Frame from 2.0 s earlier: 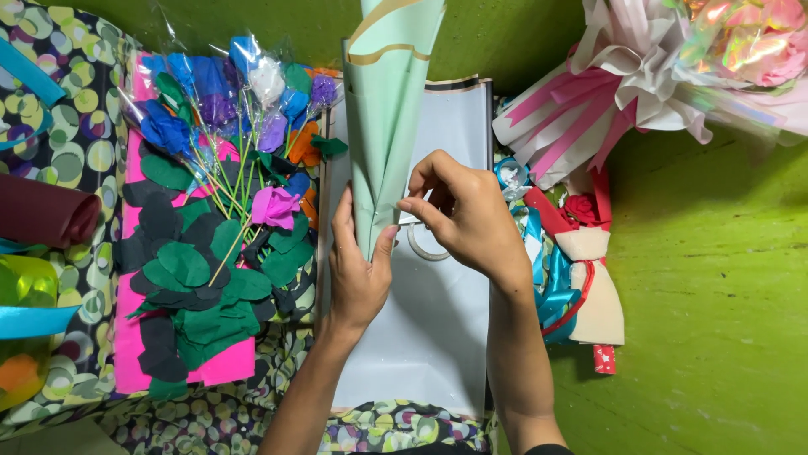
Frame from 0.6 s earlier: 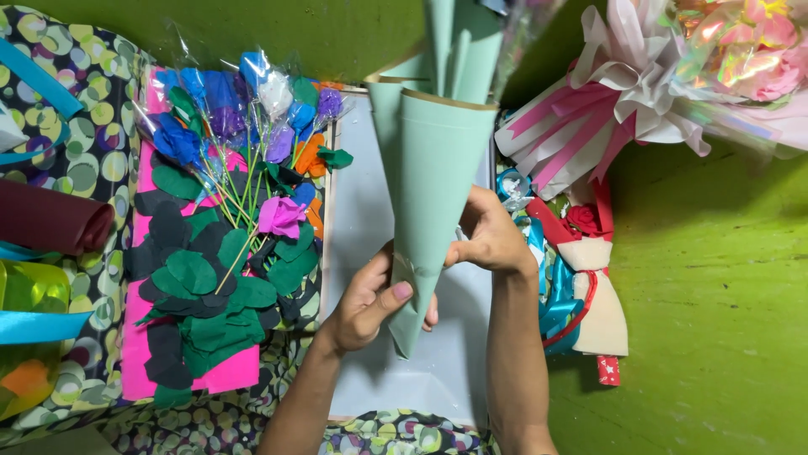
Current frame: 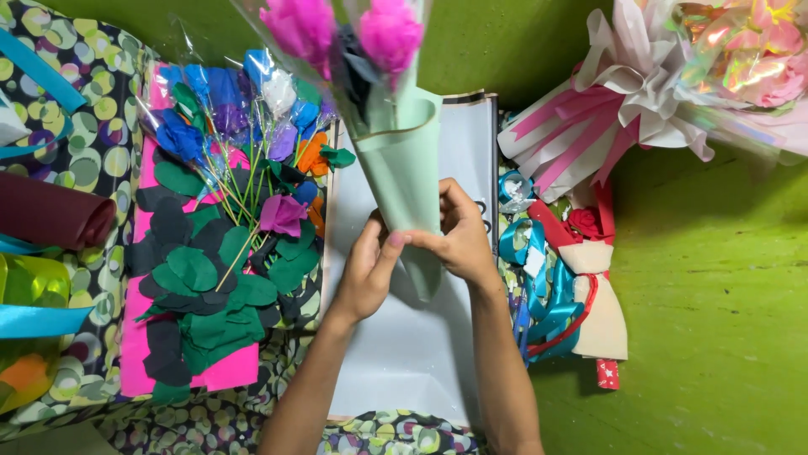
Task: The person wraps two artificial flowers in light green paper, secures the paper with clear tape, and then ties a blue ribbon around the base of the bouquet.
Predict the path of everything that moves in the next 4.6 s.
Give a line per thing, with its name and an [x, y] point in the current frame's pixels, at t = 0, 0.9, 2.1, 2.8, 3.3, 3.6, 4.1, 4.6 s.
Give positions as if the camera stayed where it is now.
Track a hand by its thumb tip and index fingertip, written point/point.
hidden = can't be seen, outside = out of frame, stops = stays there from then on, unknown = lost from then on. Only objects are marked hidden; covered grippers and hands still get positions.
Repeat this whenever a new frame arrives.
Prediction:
pink flower bouquet in light green paper: [401, 164] [407, 171] [409, 175] [420, 176] [411, 163] [383, 171] [396, 207] [423, 204]
blue satin ribbon: [540, 278] [540, 278] [540, 278] [540, 278] [540, 278] [540, 278] [532, 241] [585, 221]
left hand: [398, 233]/[402, 200] [440, 199]/[423, 175] [407, 117]/[406, 85] [411, 126]/[411, 75] [418, 203]/[407, 167] [396, 201]/[383, 183] [400, 221]/[368, 197] [423, 242]/[412, 207]
right hand: [401, 235]/[423, 198] [374, 274]/[384, 240] [369, 272]/[385, 266] [370, 269]/[387, 262] [365, 268]/[381, 244] [391, 283]/[404, 252] [501, 248]/[526, 237] [593, 198]/[585, 183]

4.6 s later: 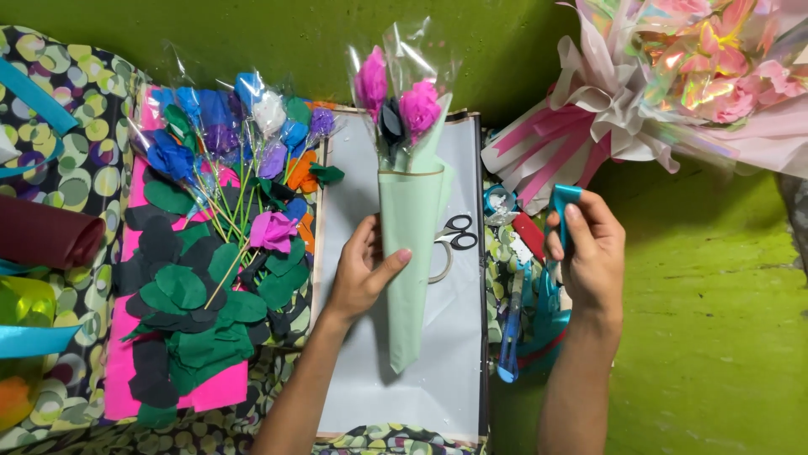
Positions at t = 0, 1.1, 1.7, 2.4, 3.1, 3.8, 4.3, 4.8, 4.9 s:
pink flower bouquet in light green paper: [410, 215] [496, 215] [447, 205] [437, 209] [395, 222] [418, 207] [390, 201] [299, 162] [292, 161]
blue satin ribbon: [562, 227] [540, 264] [504, 259] [484, 260] [457, 223] [456, 258] [436, 252] [451, 220] [453, 211]
left hand: [411, 252]/[399, 218] [498, 246]/[517, 217] [446, 238]/[459, 208] [444, 238]/[453, 202] [405, 243]/[411, 221] [422, 228]/[418, 219] [411, 220]/[391, 239] [318, 190]/[300, 222] [311, 192]/[286, 222]
right hand: [571, 207]/[564, 193] [534, 173]/[511, 172] [473, 258]/[478, 251] [451, 254]/[453, 231] [450, 221]/[454, 217] [408, 257]/[421, 241] [410, 272]/[422, 225] [548, 238]/[552, 226] [581, 231]/[589, 224]

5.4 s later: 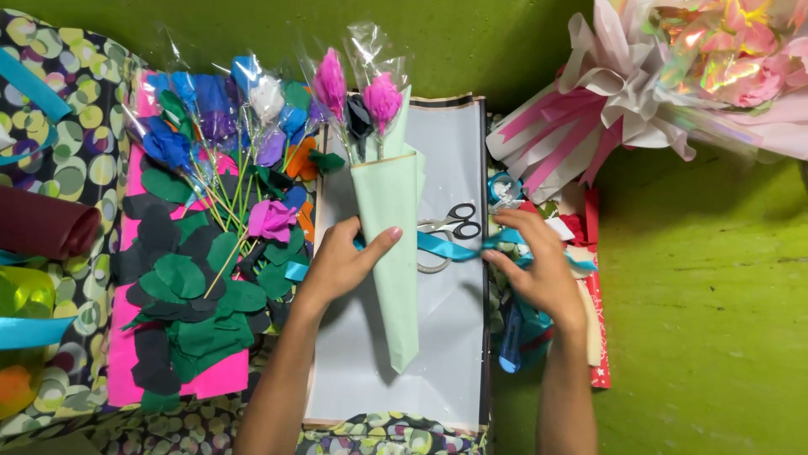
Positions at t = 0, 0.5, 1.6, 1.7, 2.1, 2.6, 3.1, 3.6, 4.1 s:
pink flower bouquet in light green paper: [386, 202] [367, 211] [395, 210] [396, 208] [377, 224] stops
blue satin ribbon: [452, 250] [429, 257] [446, 272] [444, 271] [415, 244] [421, 246] [433, 254] [431, 248] [424, 250]
black-handled scissors: [449, 224] [439, 216] [488, 173] stops
roll of clear tape: [429, 249] [427, 237] [464, 196] stops
left hand: [405, 225]/[385, 246] [382, 239]/[364, 260] [408, 226]/[396, 244] [410, 230]/[395, 242] [388, 234]/[350, 222] [391, 228]/[355, 249] [382, 236]/[340, 232] [363, 234]/[343, 223] [353, 241]/[378, 244]
right hand: [487, 253]/[491, 220] [439, 221]/[439, 215] [412, 237]/[390, 236] [407, 242]/[401, 246] [429, 242]/[436, 244] [425, 247]/[442, 253] [485, 253]/[503, 255] [490, 249]/[510, 256] [459, 255]/[438, 258]

